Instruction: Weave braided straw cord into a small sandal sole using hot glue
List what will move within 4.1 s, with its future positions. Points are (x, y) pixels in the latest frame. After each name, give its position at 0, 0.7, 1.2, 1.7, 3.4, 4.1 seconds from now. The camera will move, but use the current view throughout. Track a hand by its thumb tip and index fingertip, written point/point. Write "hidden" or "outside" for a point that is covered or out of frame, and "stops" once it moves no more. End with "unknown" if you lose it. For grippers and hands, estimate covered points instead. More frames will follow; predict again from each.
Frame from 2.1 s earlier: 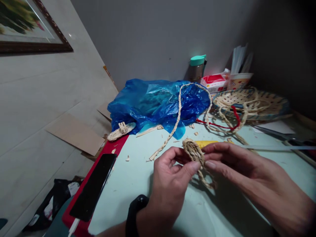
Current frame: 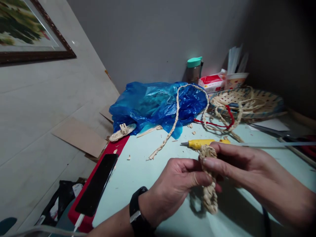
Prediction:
coiled braided straw sandal sole: (208, 178) (212, 172) (209, 173) (208, 170) (212, 175) (212, 179)
left hand: (221, 179)/(220, 177) (213, 169)/(221, 183) (217, 173)/(222, 187) (214, 171)/(224, 185) (214, 173)/(217, 181) (202, 161)/(208, 176)
right hand: (200, 157)/(213, 177) (205, 150)/(206, 160) (195, 150)/(206, 160) (203, 148)/(206, 160) (208, 146)/(209, 152) (201, 156)/(203, 162)

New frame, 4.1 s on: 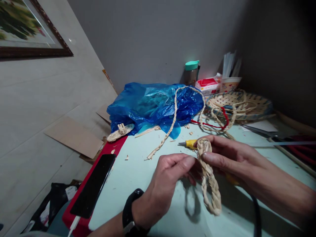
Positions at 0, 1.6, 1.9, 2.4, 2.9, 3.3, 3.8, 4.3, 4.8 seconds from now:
coiled braided straw sandal sole: (208, 175) (189, 160) (191, 163) (200, 159) (208, 167) (213, 171) (218, 176) (214, 176) (215, 179)
left hand: (199, 159)/(205, 173) (195, 164)/(194, 157) (194, 164)/(196, 160) (190, 158)/(189, 156) (205, 172)/(212, 159) (216, 169)/(212, 168) (218, 175)/(219, 176) (216, 180)/(213, 171) (216, 183)/(211, 176)
right hand: (199, 154)/(200, 160) (207, 171)/(197, 161) (204, 160)/(200, 162) (261, 160)/(250, 145) (222, 172)/(218, 170) (226, 178)/(217, 179) (230, 181)/(226, 184) (223, 183)/(216, 174) (223, 178)/(220, 179)

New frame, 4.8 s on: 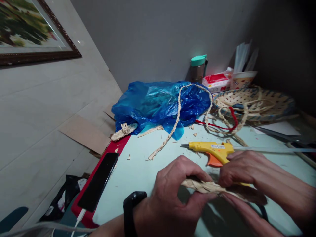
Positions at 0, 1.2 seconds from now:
coiled braided straw sandal sole: (215, 188) (206, 190)
left hand: (215, 193)/(209, 186) (187, 200)/(216, 213)
right hand: (224, 189)/(221, 189) (257, 187)/(249, 156)

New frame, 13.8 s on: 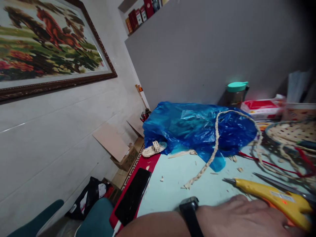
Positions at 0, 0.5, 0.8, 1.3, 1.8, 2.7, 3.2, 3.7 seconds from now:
coiled braided straw sandal sole: hidden outside outside outside outside outside (285, 217) (283, 220)

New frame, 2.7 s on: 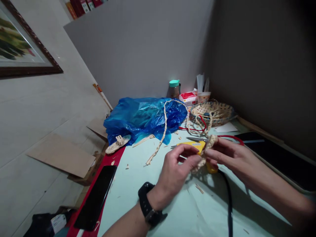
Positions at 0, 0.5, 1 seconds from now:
coiled braided straw sandal sole: (205, 153) (191, 151) (191, 153)
left hand: (203, 157)/(202, 154) (192, 152)/(193, 149) (196, 154)/(192, 151)
right hand: (202, 152)/(205, 156) (189, 140)/(196, 149) (187, 140)/(186, 139)

